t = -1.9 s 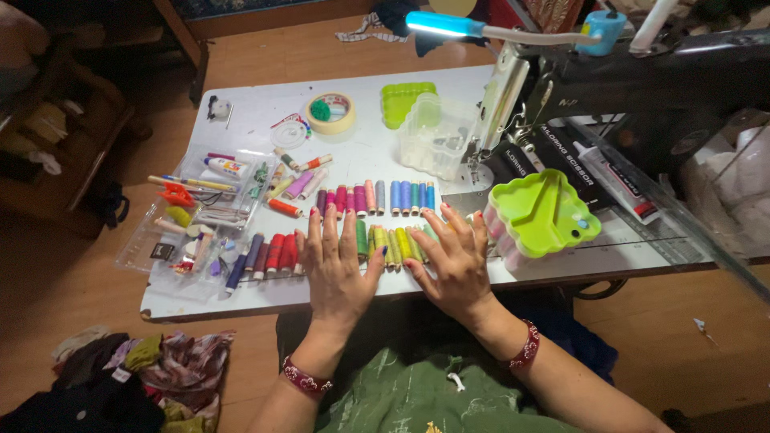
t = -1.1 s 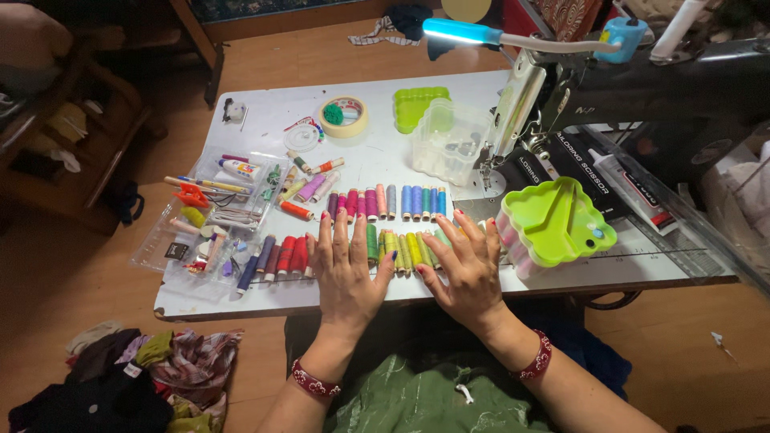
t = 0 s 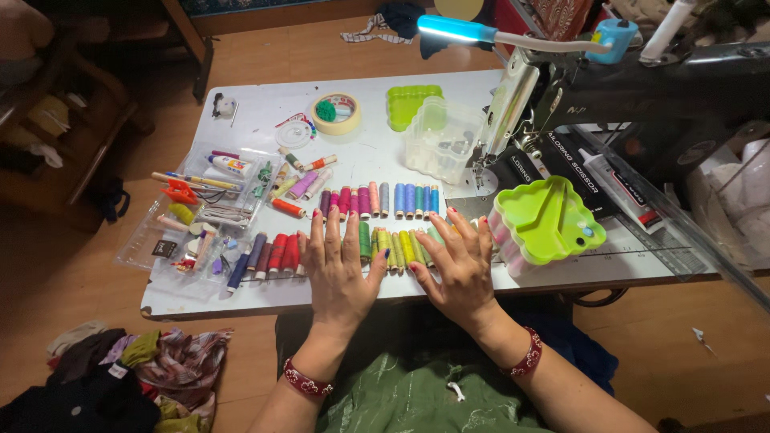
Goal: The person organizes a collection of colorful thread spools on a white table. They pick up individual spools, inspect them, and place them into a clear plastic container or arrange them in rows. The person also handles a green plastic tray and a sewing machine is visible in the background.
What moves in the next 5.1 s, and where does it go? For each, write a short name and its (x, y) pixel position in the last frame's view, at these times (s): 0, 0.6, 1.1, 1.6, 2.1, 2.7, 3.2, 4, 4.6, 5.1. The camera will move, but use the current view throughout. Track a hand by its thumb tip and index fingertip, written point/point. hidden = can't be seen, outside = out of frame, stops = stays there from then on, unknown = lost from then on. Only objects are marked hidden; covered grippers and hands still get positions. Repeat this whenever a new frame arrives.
dark purple thread spool: (325, 201) (325, 201) (325, 201) (325, 201) (325, 201) (325, 201) (315, 211) (340, 210) (346, 211) (346, 211)
magenta thread spool: (334, 200) (334, 200) (334, 200) (334, 200) (334, 200) (334, 200) (334, 200) (350, 212) (362, 214) (362, 214)
crimson pink thread spool: (344, 201) (344, 201) (344, 201) (344, 201) (344, 201) (344, 201) (344, 201) (362, 209) (373, 210) (373, 210)
plum thread spool: (354, 202) (354, 202) (354, 202) (354, 202) (354, 202) (354, 202) (354, 202) (371, 211) (383, 212) (383, 212)
fuchsia thread spool: (363, 201) (363, 201) (363, 201) (363, 201) (363, 201) (363, 201) (363, 201) (376, 207) stops
peach thread spool: (374, 198) (374, 198) (374, 198) (374, 198) (365, 203) (353, 207) stops
grey thread spool: (384, 198) (384, 198) (384, 198) (384, 198) (380, 206) (402, 207) stops
left hand: (383, 253)/(351, 215) (382, 253)/(350, 215) (293, 313)/(239, 248) (307, 241)/(301, 200) (369, 226)/(378, 184) (330, 207)/(335, 158) (328, 237)/(331, 197) (351, 234)/(355, 193) (354, 212)/(351, 162) (303, 186)/(306, 180)
right hand: (413, 262)/(419, 232) (413, 264)/(420, 230) (445, 296)/(482, 267) (425, 280)/(448, 244) (466, 317)/(492, 246) (450, 297)/(465, 237) (440, 284)/(455, 232) (438, 282)/(452, 231) (437, 282)/(451, 231) (432, 275)/(453, 230)

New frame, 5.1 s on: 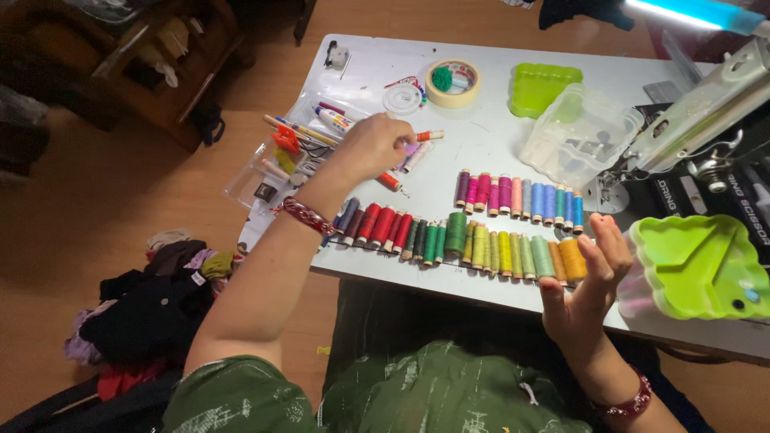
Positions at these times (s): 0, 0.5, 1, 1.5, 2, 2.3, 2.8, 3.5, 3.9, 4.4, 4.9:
white thread spool: (416, 156) (426, 149) (433, 114) (483, 160) (561, 170) (554, 168) (558, 174) (529, 224) (521, 219) (521, 194) (512, 181)
left hand: (405, 146)/(409, 140) (417, 146)/(418, 129) (408, 132)/(414, 95) (450, 189)/(463, 186) (390, 113)/(390, 104) (499, 149)/(489, 89) (523, 212)/(524, 208) (507, 202)/(517, 193) (500, 206)/(505, 196) (491, 211)/(496, 203) (485, 203)/(487, 200)
right hand: (542, 279)/(581, 236) (537, 273)/(573, 234) (541, 224)/(546, 195) (494, 158)/(491, 144) (570, 182)/(574, 170) (565, 189)/(575, 174) (565, 195)/(570, 181) (553, 216)/(545, 210) (533, 215)/(530, 208) (532, 200)/(535, 193) (525, 190)/(526, 184)

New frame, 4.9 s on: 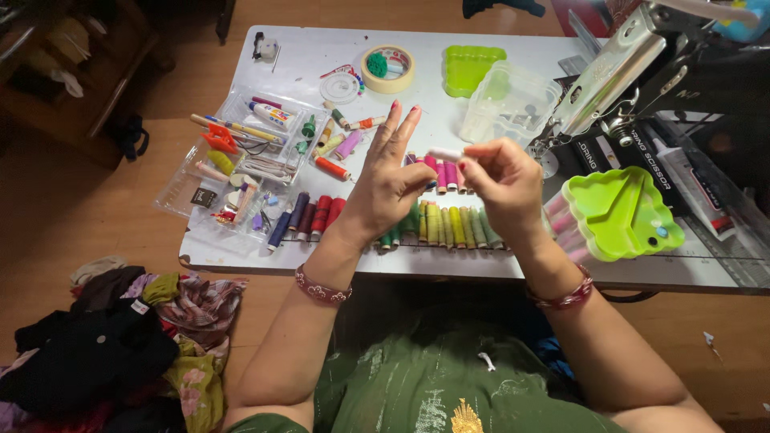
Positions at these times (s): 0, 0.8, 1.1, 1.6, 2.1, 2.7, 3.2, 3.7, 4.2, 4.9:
white thread spool: (450, 155) (458, 173) (532, 158) (535, 172) (481, 229) (467, 234) (465, 228) (466, 200) (466, 185) (468, 206)
left hand: (430, 182)/(431, 179) (422, 179)/(429, 174) (391, 142)/(393, 137) (361, 128)/(372, 85) (468, 215)/(472, 205) (452, 209)/(457, 197) (447, 210)/(452, 201) (442, 207)/(449, 202) (440, 207)/(449, 199) (434, 205)/(447, 192)
right hand: (465, 165)/(465, 160) (483, 164)/(473, 167) (560, 153)/(541, 154) (587, 167)/(564, 165) (505, 223)/(499, 216) (489, 213)/(481, 213) (488, 211)/(478, 210) (496, 196)/(485, 195) (491, 189)/(483, 186) (482, 197)/(480, 193)

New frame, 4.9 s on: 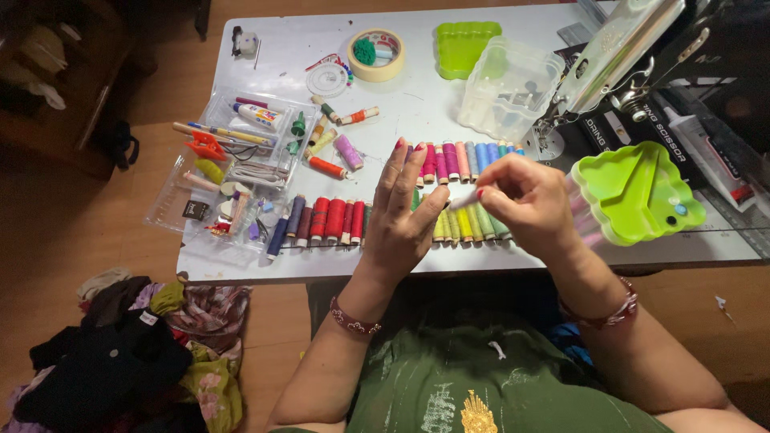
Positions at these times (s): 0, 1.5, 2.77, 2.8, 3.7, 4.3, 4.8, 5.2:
white thread spool: (468, 200) (546, 196) (471, 155) (472, 142) (452, 135) (447, 154) (439, 183) (459, 227)
left hand: (434, 202)/(445, 188) (364, 103)/(365, 107) (451, 173)/(457, 162) (451, 173)/(456, 164) (431, 164)/(439, 152) (410, 157)/(417, 148) (392, 140)/(399, 137) (364, 130)/(368, 129)
right hand: (482, 189)/(480, 186) (584, 186)/(556, 180) (498, 157)/(486, 153) (500, 152)/(489, 147) (480, 141)/(471, 138) (470, 153)/(447, 150) (467, 176)/(444, 172) (488, 213)/(465, 213)

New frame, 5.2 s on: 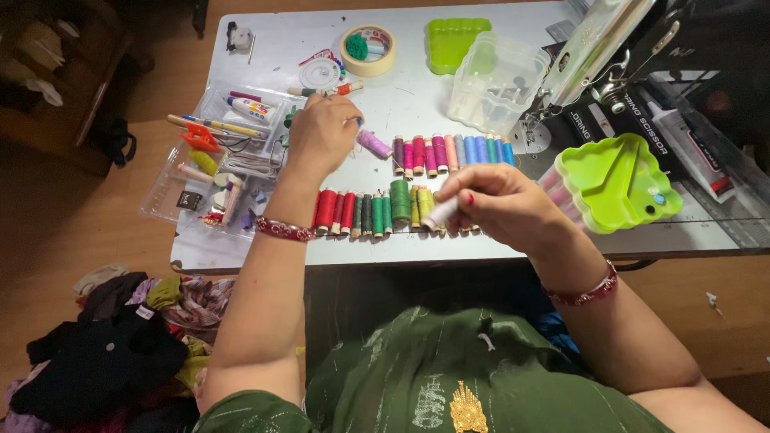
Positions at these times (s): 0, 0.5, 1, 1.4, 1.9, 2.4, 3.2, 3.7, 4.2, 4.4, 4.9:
white thread spool: (442, 213) (522, 273) (484, 125) (460, 135) (441, 141) (446, 137) (449, 123) (454, 116) (437, 128) (450, 121) (442, 110)
left hand: (354, 122)/(358, 122) (345, 117)/(351, 112) (461, 183)/(462, 172) (449, 178)/(448, 168) (436, 171)/(440, 163) (424, 167)/(431, 157) (424, 161)/(427, 155) (430, 136)/(436, 131) (429, 154)/(435, 148) (425, 152)/(428, 146) (413, 134)/(421, 133)
right hand: (469, 199)/(448, 199) (557, 244)/(527, 246) (496, 145)/(499, 124) (483, 152)/(482, 138) (460, 153)/(462, 141) (457, 149)/(459, 143) (466, 132)/(464, 124) (472, 123)/(473, 118) (447, 142)/(436, 126) (452, 128)/(440, 123) (445, 118)/(434, 112)

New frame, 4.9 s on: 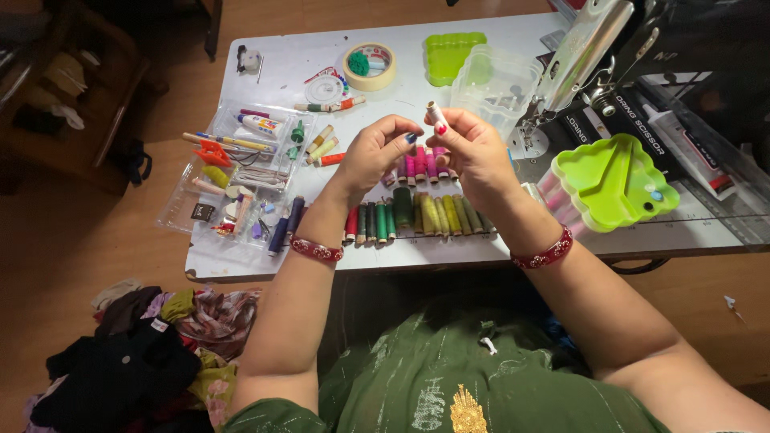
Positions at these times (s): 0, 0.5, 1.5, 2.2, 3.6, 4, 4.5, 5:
white thread spool: (437, 117) (435, 108) (468, 117) (466, 145) (434, 167) stops
fuchsia thread spool: (436, 158) (436, 158) (436, 158) (437, 157) (423, 167) stops
left hand: (409, 141)/(418, 139) (409, 136)/(409, 137) (331, 120)/(320, 92) (442, 179)/(435, 146) (368, 146)/(360, 113) (300, 152)/(304, 145) (314, 152)/(315, 152) (295, 61)/(303, 56)
right hand: (440, 124)/(429, 119) (441, 116)/(426, 118) (465, 118)/(471, 86) (470, 128)/(468, 111) (477, 168)/(466, 154) (446, 207)/(446, 182) (455, 205)/(455, 181) (459, 203)/(462, 178)

